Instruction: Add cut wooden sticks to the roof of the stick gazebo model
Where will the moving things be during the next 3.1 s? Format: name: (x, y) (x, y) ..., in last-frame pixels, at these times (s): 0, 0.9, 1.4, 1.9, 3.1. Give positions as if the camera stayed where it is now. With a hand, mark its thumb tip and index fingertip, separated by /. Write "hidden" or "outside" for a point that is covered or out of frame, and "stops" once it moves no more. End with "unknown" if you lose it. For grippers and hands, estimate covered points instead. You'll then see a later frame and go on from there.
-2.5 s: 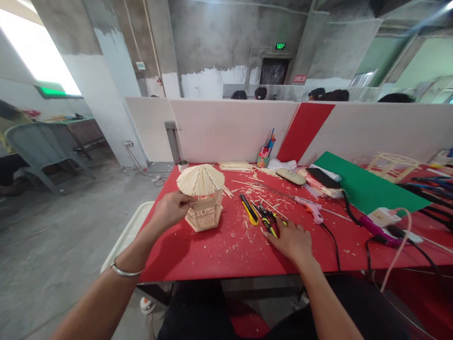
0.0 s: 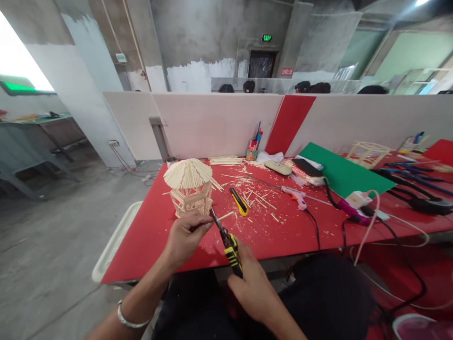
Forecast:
yellow and black snips: hidden (235, 252) hidden hidden (245, 236)
thin wooden stick: (223, 217) (224, 226) (228, 228) (231, 222) hidden
left hand: (210, 222)/(215, 222) (217, 233)/(212, 246) (224, 233)/(218, 244) (227, 227)/(222, 240) (243, 210)/(239, 192)

